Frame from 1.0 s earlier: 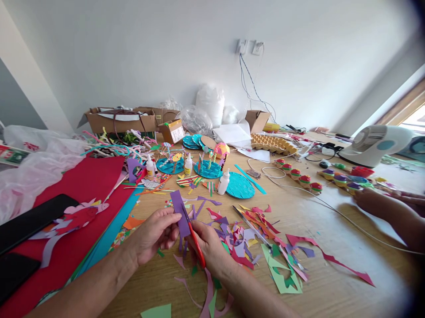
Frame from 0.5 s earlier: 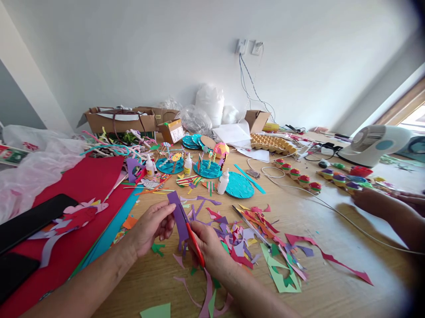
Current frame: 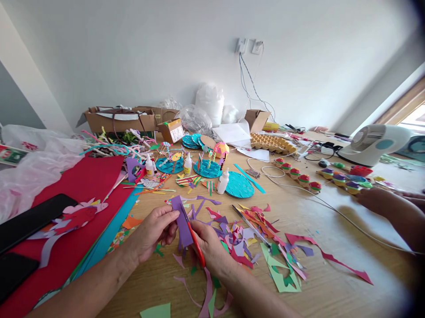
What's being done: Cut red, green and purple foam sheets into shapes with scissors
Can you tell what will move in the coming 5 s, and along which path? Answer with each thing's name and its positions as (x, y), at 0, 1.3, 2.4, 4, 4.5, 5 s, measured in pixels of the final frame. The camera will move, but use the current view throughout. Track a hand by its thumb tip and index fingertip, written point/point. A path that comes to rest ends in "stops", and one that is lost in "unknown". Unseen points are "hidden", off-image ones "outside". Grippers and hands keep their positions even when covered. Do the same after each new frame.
red-handled scissors: (193, 234) (193, 236) (196, 229) (200, 229) (213, 211) (200, 216)
purple foam piece: (181, 221) (184, 230) (184, 224) (175, 221) (176, 226) (174, 211)
left hand: (183, 212)/(176, 225) (183, 213)/(176, 225) (179, 208)/(187, 206) (171, 202)/(180, 199) (175, 208)/(183, 207) (171, 198)/(171, 203)
right hand: (184, 225)/(183, 242) (182, 226)/(181, 242) (194, 216)/(192, 248) (188, 223)/(178, 217) (208, 210)/(195, 197) (189, 219)/(189, 216)

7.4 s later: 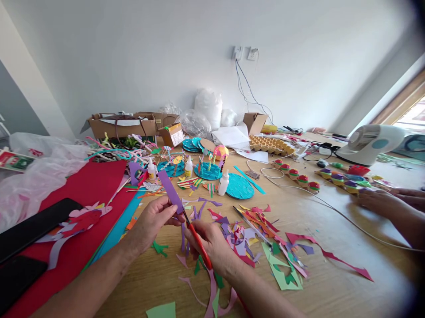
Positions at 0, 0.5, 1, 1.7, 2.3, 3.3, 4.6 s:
purple foam piece: (171, 193) (173, 194) (173, 195) (175, 199) (175, 200) (177, 206) (181, 214)
left hand: (179, 207)/(183, 209) (182, 209)/(185, 211) (181, 210)/(185, 212) (183, 210)/(185, 217) (184, 211)/(185, 220) (181, 208)/(181, 216) (184, 211)/(183, 220)

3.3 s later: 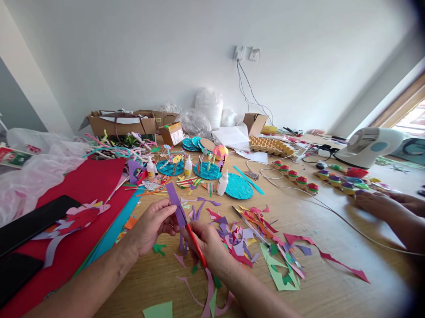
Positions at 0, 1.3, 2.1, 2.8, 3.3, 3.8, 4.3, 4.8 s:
red-handled scissors: (192, 235) (193, 236) (194, 235) (193, 235) (195, 236) (195, 235) (195, 233) (200, 224)
purple foam piece: (176, 205) (180, 214) (183, 219) (182, 222) (185, 226) (186, 229) (186, 229) (181, 221)
left hand: (180, 207)/(179, 216) (182, 210)/(182, 219) (186, 216)/(184, 224) (181, 208)/(180, 217) (184, 212)/(181, 222) (186, 215)/(183, 225) (187, 218)/(184, 227) (178, 207)/(175, 219)
right hand: (180, 229)/(184, 243) (185, 230)/(185, 242) (185, 229)/(183, 241) (183, 228)/(183, 242) (184, 227)/(183, 241) (185, 226)/(183, 241) (184, 227)/(183, 242) (188, 219)/(191, 228)

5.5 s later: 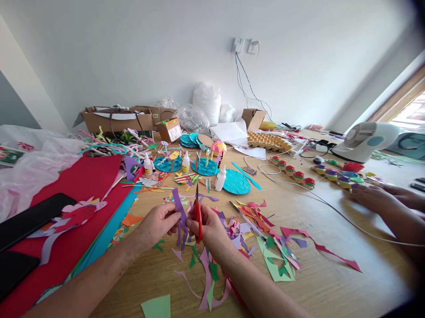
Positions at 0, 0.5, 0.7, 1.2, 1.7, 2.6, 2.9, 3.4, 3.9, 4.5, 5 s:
red-handled scissors: (197, 214) (196, 217) (193, 227) (189, 232) stops
purple foam piece: (179, 208) (172, 195) (160, 185) (165, 188) (166, 190) (168, 192) (170, 195) (172, 197) (171, 197) (173, 202) (172, 203)
left hand: (185, 214)/(181, 221) (182, 209)/(180, 215) (174, 198)/(174, 204) (178, 204)/(177, 210) (179, 205)/(178, 212) (176, 203)/(176, 211) (178, 205)/(178, 213) (180, 210)/(178, 216) (177, 203)/(177, 211) (179, 206)/(180, 213) (176, 202)/(174, 210)
right hand: (184, 223)/(190, 215) (182, 220)/(189, 219) (182, 223)/(189, 233) (182, 226)/(188, 236) stops

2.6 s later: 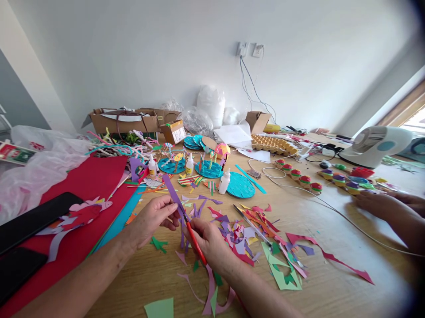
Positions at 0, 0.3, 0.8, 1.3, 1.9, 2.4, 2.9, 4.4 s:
purple foam piece: (173, 194) (175, 197) (176, 198) (175, 199) (178, 204) (177, 205) (179, 209) (181, 217)

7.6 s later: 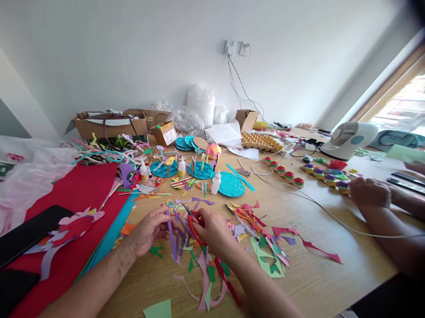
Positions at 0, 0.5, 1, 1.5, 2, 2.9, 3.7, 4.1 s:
red-handled scissors: (194, 223) (247, 243) (256, 259) (259, 245) stops
purple foam piece: (171, 232) (169, 229) (168, 218) (158, 216) (158, 220) (161, 221) (166, 213) (168, 208)
thin purple foam strips: hidden (188, 221) (188, 221) (188, 221) (187, 218) (187, 208) (190, 193) (179, 197)
left hand: (173, 218)/(174, 222) (170, 215)/(165, 219) (166, 214)/(163, 215) (160, 202)/(159, 202) (164, 212)/(166, 207) (172, 212)/(171, 210) (181, 203)/(182, 203) (175, 195)/(178, 196)
right hand: (191, 220)/(196, 222) (244, 239)/(250, 245) (253, 243)/(254, 249) (188, 225)/(195, 217) (192, 229)/(193, 226) (197, 217)/(191, 216) (191, 197)/(194, 201) (182, 203)/(185, 205)

